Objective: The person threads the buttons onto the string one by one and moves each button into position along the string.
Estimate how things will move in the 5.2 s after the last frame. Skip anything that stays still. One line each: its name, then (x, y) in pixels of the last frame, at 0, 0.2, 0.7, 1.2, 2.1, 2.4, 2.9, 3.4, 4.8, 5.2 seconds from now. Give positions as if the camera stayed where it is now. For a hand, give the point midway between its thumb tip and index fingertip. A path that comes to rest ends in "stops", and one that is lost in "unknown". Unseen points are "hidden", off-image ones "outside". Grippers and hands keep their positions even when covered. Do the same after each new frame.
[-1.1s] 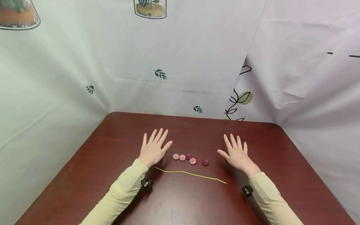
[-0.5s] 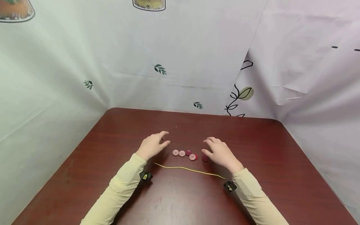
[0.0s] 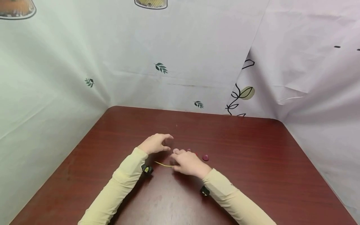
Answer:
yellow string: (168, 166) (167, 166) (169, 169) (178, 167) (206, 162) (205, 163) (179, 156) (204, 162) stops
light pink button: (175, 151) (175, 151) (176, 151) (175, 151) (175, 151) (174, 151) (176, 142) (178, 137) (185, 138) (186, 138)
left hand: (169, 145) (171, 149) (173, 152) (172, 153) (173, 153) (171, 152) (174, 145) (176, 140) (185, 141) (185, 141)
right hand: (169, 166) (165, 170) (174, 171) (183, 171) (174, 170) (174, 169) (179, 157) (184, 145) (188, 143) (187, 143)

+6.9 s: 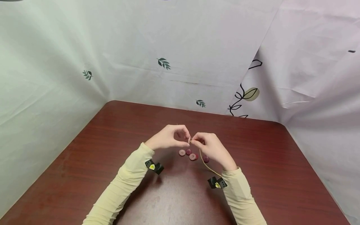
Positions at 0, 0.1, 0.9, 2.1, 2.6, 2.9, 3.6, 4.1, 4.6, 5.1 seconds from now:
yellow string: (206, 165) (205, 165) (204, 166) (206, 165) (208, 155) (211, 152) (211, 154) (211, 155) (208, 158) (205, 158)
light pink button: (189, 141) (189, 141) (191, 142) (187, 140) (184, 137) (183, 136) (183, 136) (186, 139) (188, 146) (188, 150)
left hand: (186, 144) (186, 144) (187, 146) (184, 141) (182, 138) (180, 137) (179, 135) (178, 136) (179, 137) (182, 139)
right hand: (189, 144) (189, 144) (190, 145) (189, 147) (198, 144) (202, 144) (201, 149) (201, 149) (196, 151) (194, 153)

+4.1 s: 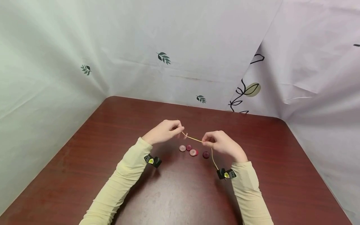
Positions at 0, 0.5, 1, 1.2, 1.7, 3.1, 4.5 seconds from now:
yellow string: (212, 151) (209, 154) (206, 154) (206, 154) (204, 155) (194, 154) (204, 158)
light pink button: (186, 136) (189, 142) (189, 146) (189, 146) (190, 150) (183, 151) (203, 158)
left hand: (178, 133) (180, 133) (183, 135) (184, 135) (185, 134) (177, 115) (182, 129)
right hand: (202, 146) (197, 148) (195, 150) (194, 151) (196, 152) (201, 155) (221, 159)

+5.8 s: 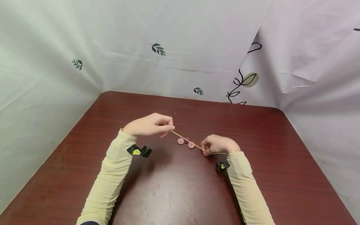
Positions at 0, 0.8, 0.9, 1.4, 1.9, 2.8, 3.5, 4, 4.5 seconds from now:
light pink button: (204, 152) (212, 152) stops
light pink button: (181, 141) (181, 141) (181, 141) (181, 141) (181, 141) (181, 141) (181, 142) (183, 140) (184, 132)
left hand: (167, 132) (153, 135) (154, 134) (166, 129) (176, 125) (179, 136) (179, 144) (180, 140) (184, 133)
right hand: (204, 156) (210, 155) (211, 155) (197, 137) (180, 130) (189, 131) (193, 135) stops

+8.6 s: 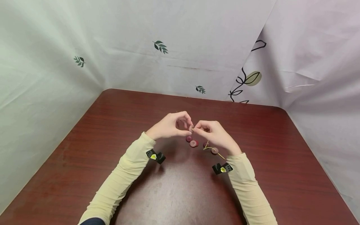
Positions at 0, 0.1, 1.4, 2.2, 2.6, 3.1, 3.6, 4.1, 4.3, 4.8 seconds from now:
light pink button: (191, 129) (191, 129) (192, 130) (191, 128) (192, 129) (193, 131) (193, 135) (195, 138) (196, 140) (199, 141)
left hand: (188, 130) (188, 131) (188, 132) (188, 129) (187, 127) (185, 125) (182, 123) (179, 121) stops
right hand: (192, 133) (192, 133) (191, 133) (188, 130) (188, 132) (190, 133) (191, 138) (193, 140) (194, 141) (196, 145)

